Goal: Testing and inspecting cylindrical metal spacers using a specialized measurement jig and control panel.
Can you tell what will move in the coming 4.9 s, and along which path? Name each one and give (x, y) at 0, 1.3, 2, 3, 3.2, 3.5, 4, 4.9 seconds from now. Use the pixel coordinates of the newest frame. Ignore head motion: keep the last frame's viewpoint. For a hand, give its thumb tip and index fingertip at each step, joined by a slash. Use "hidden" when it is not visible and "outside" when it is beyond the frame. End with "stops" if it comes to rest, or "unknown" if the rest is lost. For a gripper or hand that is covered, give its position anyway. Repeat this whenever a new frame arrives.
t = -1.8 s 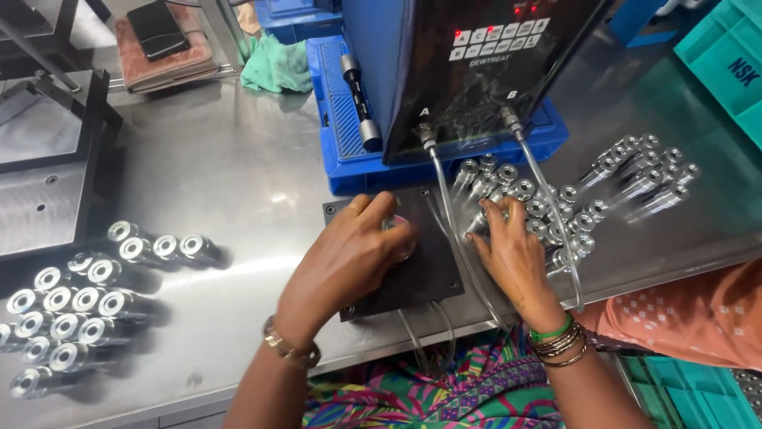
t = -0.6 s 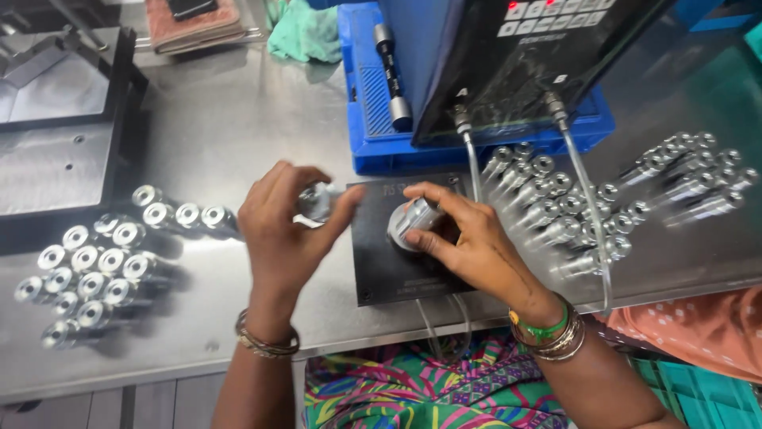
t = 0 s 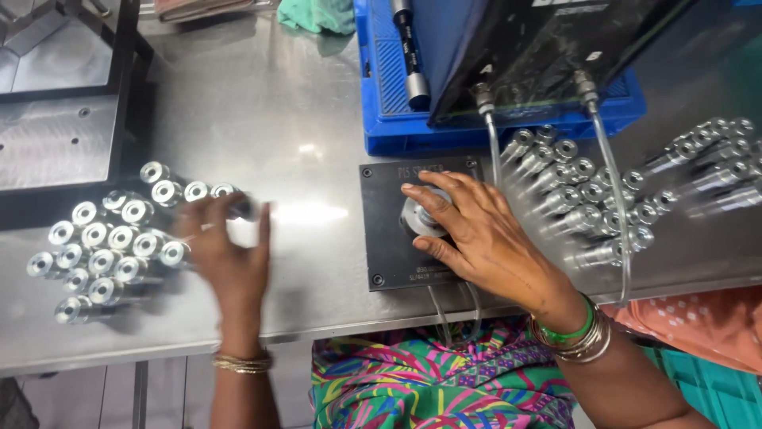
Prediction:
cylindrical metal spacer: (238, 211) (183, 237) stops
cylindrical metal spacer: (429, 209) (485, 188) (265, 225) (169, 198) stops
cylindrical metal spacer: hidden (585, 201) (430, 204) (439, 198) (452, 190) (463, 187) (454, 177) (181, 228)
cylindrical metal spacer: hidden hidden hidden hidden (525, 185) (529, 201) (542, 172) (432, 199)
left hand: (272, 213)/(245, 203) (473, 217)/(448, 182) (288, 222)/(260, 226) (410, 218)/(379, 180) (483, 196)/(448, 177) (455, 212)/(482, 196) (472, 185)/(437, 172) (203, 226)/(174, 223)
right hand: (421, 236)/(411, 185) (565, 214)/(581, 176) (426, 221)/(417, 168) (508, 178)/(536, 140) (513, 189)/(522, 166) (517, 209)/(522, 180) (520, 184)/(529, 146) (414, 227)/(404, 174)

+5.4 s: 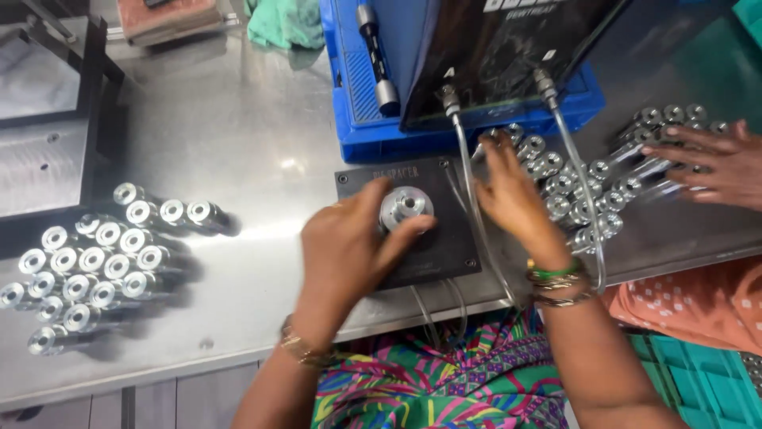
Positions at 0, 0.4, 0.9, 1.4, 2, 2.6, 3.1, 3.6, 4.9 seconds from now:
cylindrical metal spacer: (408, 207) (416, 201) (407, 211) (266, 204) (202, 272) (168, 267) (121, 272) stops
cylindrical metal spacer: hidden (477, 169) (525, 197) (410, 215) (399, 225) (404, 222) (404, 222) (416, 211) (146, 289)
cylindrical metal spacer: hidden hidden hidden hidden hidden hidden (531, 221) (537, 222) (513, 246)
left hand: (416, 219)/(382, 193) (420, 220)/(421, 202) (430, 219)/(396, 207) (291, 192)/(266, 200) (220, 258)/(197, 275) (183, 263)/(152, 274) (303, 215)/(283, 201) (419, 234)/(428, 217) (395, 251)/(379, 218)
right hand: (474, 168)/(482, 139) (470, 188)/(471, 160) (509, 211)/(518, 182) (400, 236)/(394, 191) (393, 246)/(376, 202) (474, 194)/(478, 173) (511, 236)/(534, 194) (521, 235)/(541, 201) (499, 249)/(509, 229)

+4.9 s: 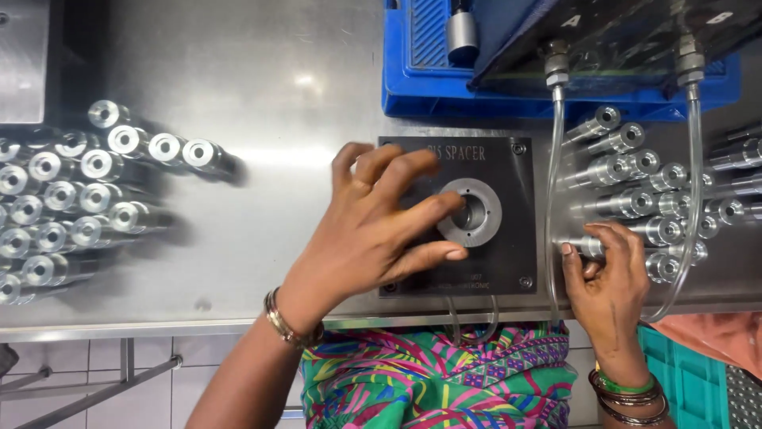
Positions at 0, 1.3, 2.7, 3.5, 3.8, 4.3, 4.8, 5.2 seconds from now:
cylindrical metal spacer: (586, 247) (583, 249) (590, 247) (490, 224) (467, 217) (461, 220) (483, 205) (511, 204)
cylindrical metal spacer: hidden hidden hidden hidden hidden hidden (582, 175) (580, 195)
left hand: (460, 254)/(448, 205) (466, 250)/(446, 208) (455, 270)/(433, 238) (483, 415)/(485, 380) (465, 406)/(480, 374) (468, 403)/(476, 371) (499, 233)/(485, 212) (532, 224)/(501, 185)
right hand: (566, 246)/(588, 226) (564, 247)/(584, 231) (568, 243)/(594, 224) (474, 249)/(486, 179) (454, 241)/(453, 170) (487, 239)/(495, 172) (568, 199)/(599, 166) (575, 212)/(609, 171)

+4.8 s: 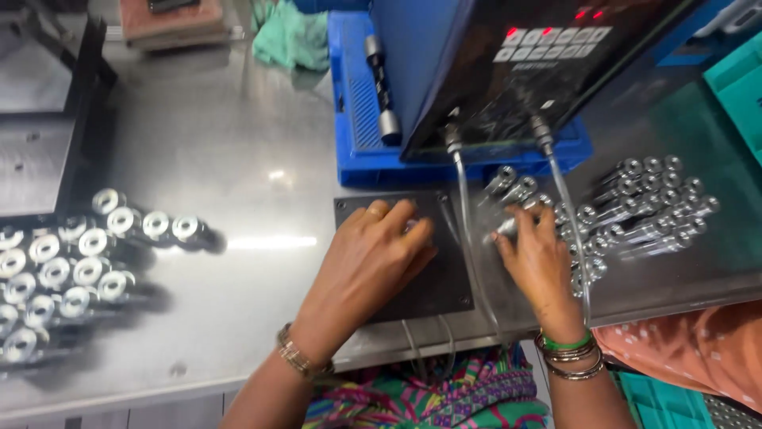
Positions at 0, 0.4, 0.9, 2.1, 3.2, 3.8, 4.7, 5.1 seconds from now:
cylindrical metal spacer: (411, 228) (427, 222) (329, 197) (100, 272) (138, 257) stops
cylindrical metal spacer: (510, 225) (511, 242) (427, 238) (408, 246) (432, 216) (181, 272) (166, 244) (166, 244)
cylindrical metal spacer: hidden hidden hidden hidden (561, 207) (400, 228) (443, 208) (456, 204)
cylindrical metal spacer: hidden hidden hidden hidden (524, 180) (524, 180) (520, 187) (501, 229)
left hand: (427, 250)/(414, 235) (449, 241)/(422, 215) (364, 192)/(332, 188) (125, 276)/(72, 258) (456, 223)/(428, 204) (199, 259)/(170, 273) (432, 241)/(436, 222) (449, 235)/(428, 207)
right hand: (493, 238)/(508, 210) (498, 246)/(515, 213) (425, 251)/(427, 196) (484, 196)/(504, 164) (523, 225)/(535, 187) (401, 252)/(386, 202) (500, 194)/(526, 167) (488, 237)/(494, 212)

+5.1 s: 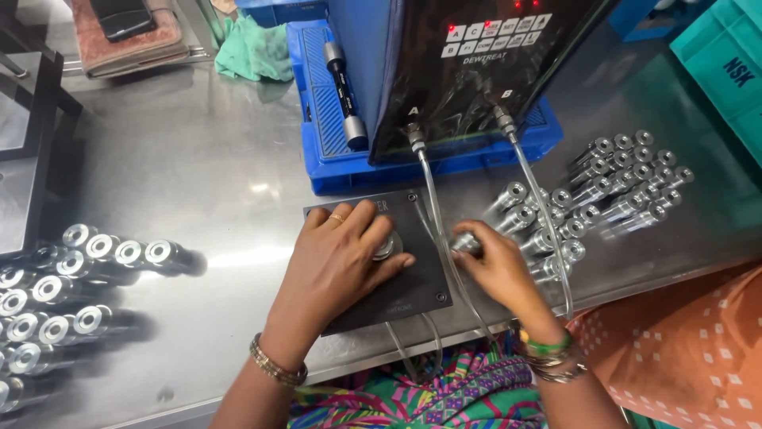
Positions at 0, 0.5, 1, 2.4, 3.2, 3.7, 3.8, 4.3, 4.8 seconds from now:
cylindrical metal spacer: (383, 243) (311, 234) (113, 326) (98, 322) stops
cylindrical metal spacer: (467, 243) (416, 247) (341, 268) (388, 251) (190, 311) (132, 309) stops
cylindrical metal spacer: hidden hidden hidden (493, 250) (366, 267) (368, 264) (374, 257) (387, 245) (385, 240)
left hand: (406, 261)/(382, 236) (374, 217)/(332, 200) (152, 322)/(147, 310) (401, 262)/(397, 236) (213, 297)/(178, 307) (344, 265)/(313, 242) (399, 265)/(361, 240) (372, 275)/(400, 254) (394, 268)/(400, 243)
right hand: (457, 252)/(459, 227) (412, 259)/(413, 214) (360, 284)/(340, 236) (476, 258)/(485, 235) (364, 284)/(345, 243) (405, 263)/(402, 220) (449, 237)/(453, 208) (487, 248)/(508, 221) (489, 258)/(497, 234)

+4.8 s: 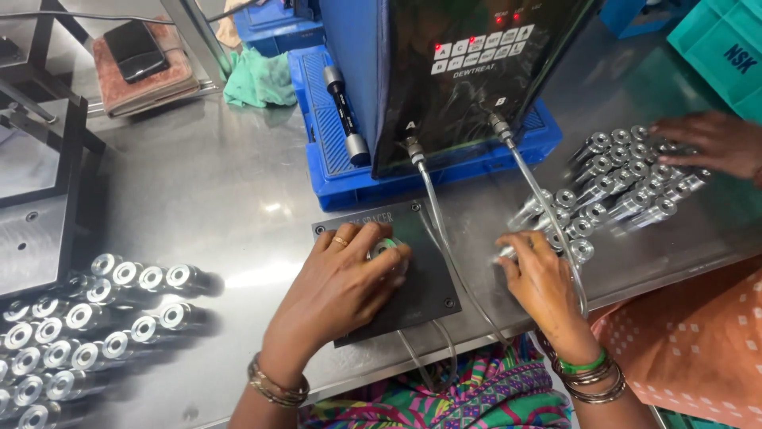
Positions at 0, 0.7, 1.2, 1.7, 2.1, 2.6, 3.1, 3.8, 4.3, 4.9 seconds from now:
cylindrical metal spacer: (385, 251) (245, 255) (204, 292) (156, 334) (156, 334) hidden hidden hidden hidden hidden
cylindrical metal spacer: (510, 251) (386, 256) (372, 250) (365, 267) (364, 271) (380, 263) (379, 262) (310, 230) (213, 304) (203, 307)
cylindrical metal spacer: hidden hidden hidden (530, 288) (530, 288) (530, 290) (529, 291) (397, 269) (367, 260) (368, 269)
left hand: (397, 278)/(401, 253) (279, 246)/(251, 248) (243, 260)/(232, 254) (339, 248)/(333, 238) (323, 243)/(329, 237) (397, 276)/(385, 246) (404, 270)/(378, 244) (362, 226)/(317, 219) (243, 299)/(214, 299) (375, 245)/(357, 233)
right hand: (497, 261)/(504, 237) (375, 274)/(366, 233) (368, 280)/(344, 235) (367, 280)/(351, 243) (373, 290)/(359, 240) (517, 287)/(537, 250) (512, 303)/(525, 273) (390, 289)/(383, 233) (363, 287)/(340, 240) (372, 290)/(359, 244)

